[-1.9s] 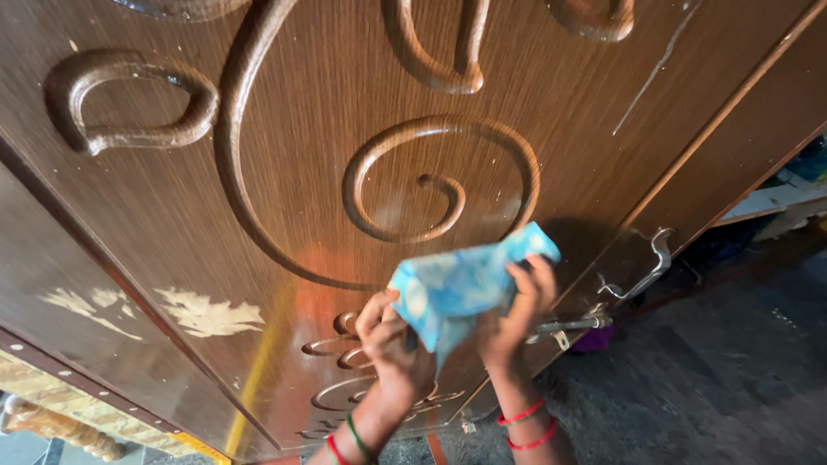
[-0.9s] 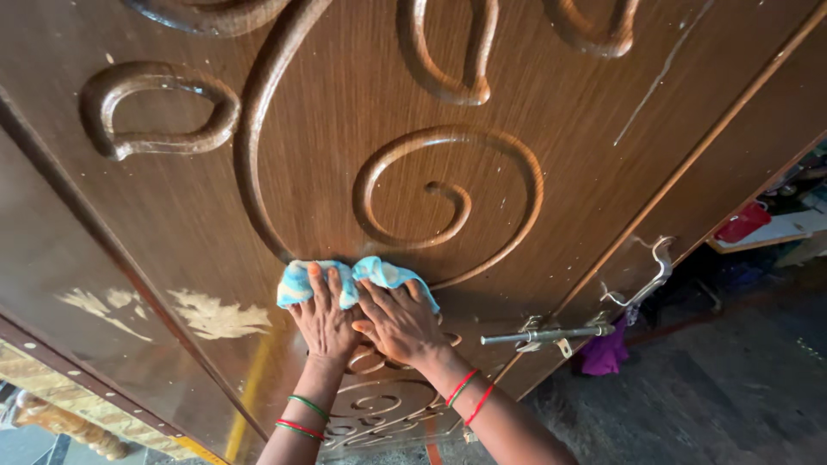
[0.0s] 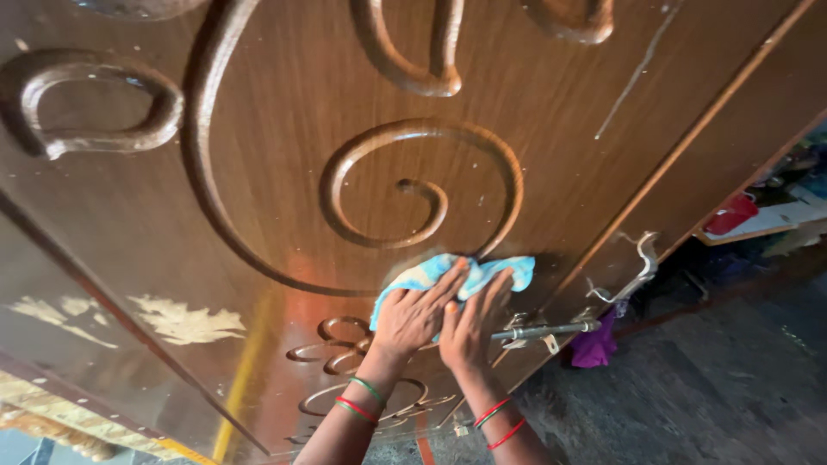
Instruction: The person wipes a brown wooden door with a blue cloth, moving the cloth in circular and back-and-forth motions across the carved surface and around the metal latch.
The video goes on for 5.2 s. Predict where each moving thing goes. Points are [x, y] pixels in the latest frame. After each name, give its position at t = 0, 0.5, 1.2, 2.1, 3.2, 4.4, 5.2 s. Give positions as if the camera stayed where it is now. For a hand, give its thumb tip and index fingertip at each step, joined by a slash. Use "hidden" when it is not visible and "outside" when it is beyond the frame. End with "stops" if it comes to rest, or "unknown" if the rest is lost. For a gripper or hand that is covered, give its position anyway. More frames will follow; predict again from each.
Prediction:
blue and white cloth: [452, 276] [355, 315] [358, 294] [356, 168] [418, 188] [385, 271] [483, 255]
left hand: [441, 301]/[461, 265] [354, 333]/[360, 301] [362, 314]/[369, 277] [373, 193]/[336, 136] [414, 208]/[442, 152] [392, 302]/[372, 265] [475, 278]/[512, 245]
right hand: [449, 302]/[488, 273] [344, 357]/[370, 317] [355, 341]/[378, 295] [362, 242]/[390, 160] [404, 253]/[465, 194] [373, 316]/[390, 265] [484, 287]/[516, 248]

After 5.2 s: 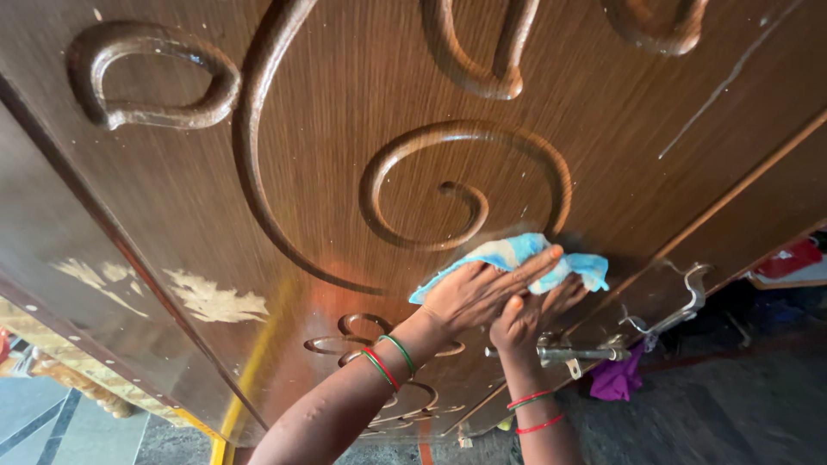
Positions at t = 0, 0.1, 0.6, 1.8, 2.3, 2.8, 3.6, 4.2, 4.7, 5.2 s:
blue and white cloth: [519, 262] [516, 262] [511, 261] [340, 272] [252, 182] [264, 202] [457, 267] [526, 237] [511, 260] [482, 279]
left hand: [508, 285]/[554, 257] [507, 286]/[555, 260] [503, 279]/[557, 269] [344, 281]/[374, 261] [239, 198]/[289, 160] [280, 219]/[250, 164] [452, 285]/[484, 249] [521, 255]/[574, 231] [507, 284]/[554, 264] [475, 296]/[521, 289]
right hand: [515, 296]/[556, 260] [511, 298]/[547, 263] [501, 294]/[536, 267] [340, 324]/[380, 292] [279, 250]/[299, 211] [295, 263]/[305, 228] [482, 296]/[490, 277] [495, 262]/[548, 242] [476, 276]/[537, 267] [450, 300]/[496, 288]

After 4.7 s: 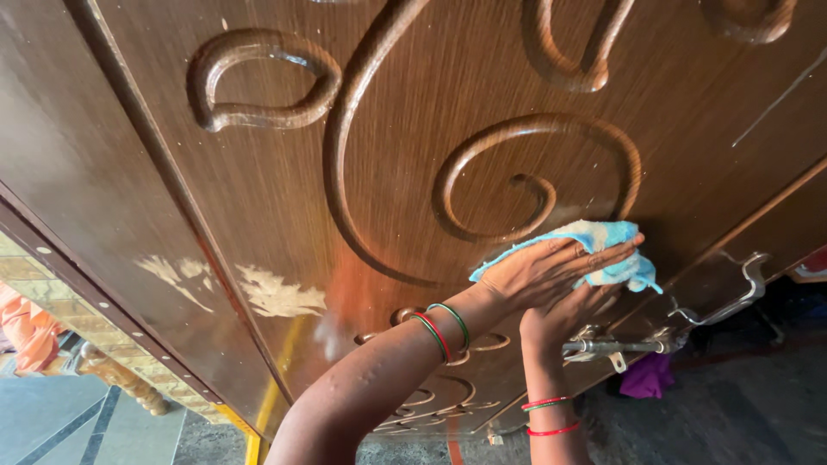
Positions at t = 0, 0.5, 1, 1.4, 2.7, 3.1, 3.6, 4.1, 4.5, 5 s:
blue and white cloth: [579, 252] [545, 271] [468, 284] [397, 269] [621, 267] [665, 225] [684, 180] [629, 150] [559, 167] [537, 197]
left hand: [575, 275]/[627, 253] [538, 288]/[588, 280] [461, 297]/[512, 291] [398, 281]/[413, 249] [595, 287]/[629, 253] [637, 254]/[696, 223] [647, 215]/[693, 160] [591, 198]/[620, 140] [524, 214]/[544, 160] [559, 292]/[518, 206]
right hand: [542, 268]/[605, 257] [514, 293]/[560, 280] [451, 319]/[479, 295] [393, 321]/[417, 285] [629, 295]/[648, 271] [638, 252]/[681, 217] [659, 215]/[699, 170] [596, 194]/[643, 145] [543, 201]/[578, 149] [511, 216]/[543, 180]

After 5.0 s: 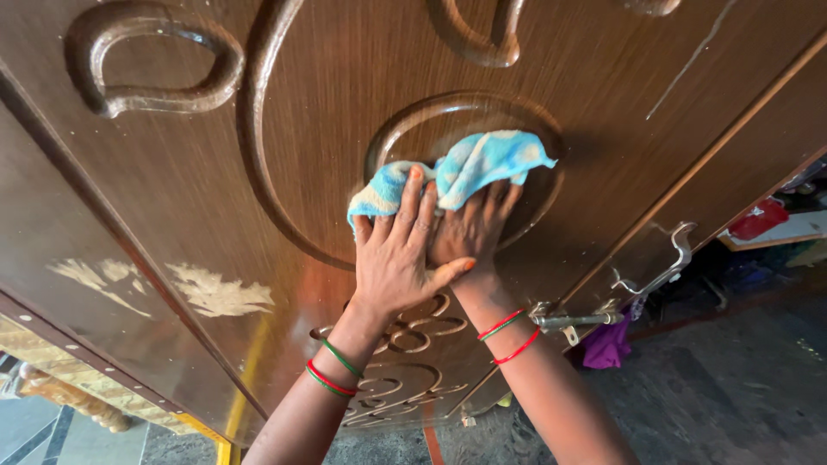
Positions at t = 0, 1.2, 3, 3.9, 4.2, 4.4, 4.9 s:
blue and white cloth: [447, 174] [445, 191] [553, 16] [617, 161] [551, 178] [530, 187] [478, 227]
left hand: [472, 263]/[428, 184] [439, 261]/[451, 183] [621, 65]/outside [605, 243]/[645, 155] [538, 257]/[575, 173] [524, 258]/[558, 184] [460, 290]/[497, 232]
right hand: [428, 195]/[452, 158] [423, 221]/[460, 186] [599, 42]/outside [558, 194]/[630, 167] [502, 210]/[560, 182] [480, 219]/[530, 191] [434, 255]/[481, 231]

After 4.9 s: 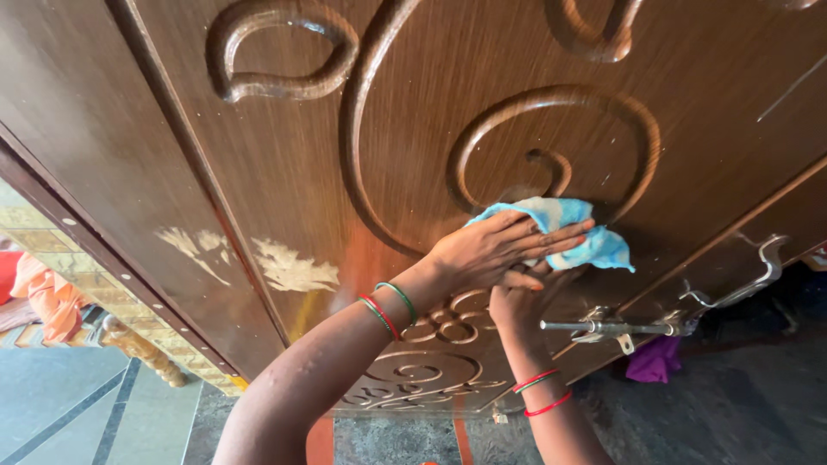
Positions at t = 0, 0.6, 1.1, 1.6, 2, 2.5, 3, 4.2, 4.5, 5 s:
blue and white cloth: [560, 232] [457, 241] [447, 198] [571, 177] [557, 225] [582, 170] [536, 260] [530, 225] [542, 263] [406, 227]
left hand: [534, 297]/[587, 241] [452, 263]/[483, 229] [459, 221]/[463, 167] [576, 212]/[604, 156] [551, 248]/[583, 213] [574, 207]/[608, 156] [536, 283]/[557, 248] [539, 261]/[513, 222] [538, 296]/[536, 254] [395, 239]/[409, 207]
right hand: [505, 257]/[560, 236] [428, 286]/[461, 258] [445, 247]/[467, 217] [559, 217]/[594, 183] [539, 254]/[581, 222] [561, 214]/[609, 178] [523, 288]/[552, 255] [544, 255]/[546, 226] [535, 294]/[554, 259] [405, 282]/[416, 246]

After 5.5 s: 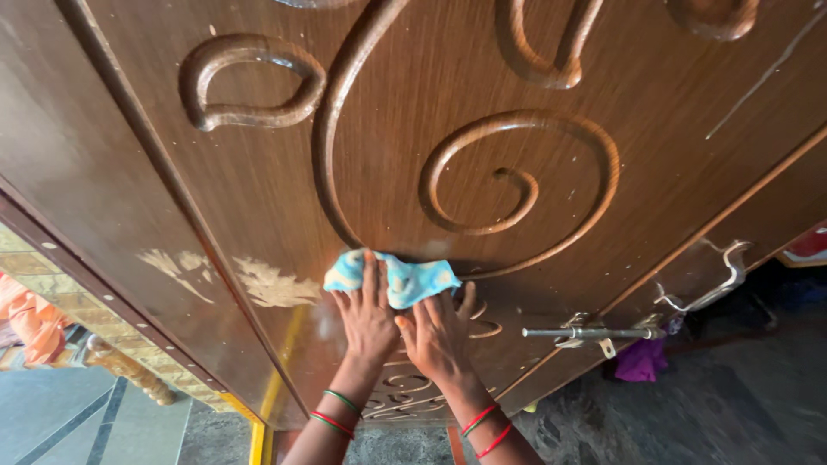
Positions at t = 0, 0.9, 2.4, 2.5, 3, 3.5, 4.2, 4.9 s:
blue and white cloth: [390, 276] [424, 292] [513, 175] [482, 182] [458, 214] [554, 198] [402, 254] [358, 191]
left hand: [402, 299]/[381, 262] [427, 322]/[425, 295] [484, 247]/[469, 220] [469, 256]/[460, 233] [461, 279]/[446, 244] [503, 265]/[521, 223] [402, 296]/[394, 257] [403, 255]/[371, 208]
right hand: [397, 316]/[407, 285] [422, 312]/[424, 291] [524, 173]/[534, 159] [482, 185]/[490, 172] [455, 212]/[455, 205] [572, 188]/[576, 186] [415, 262]/[414, 254] [331, 207]/[331, 190]

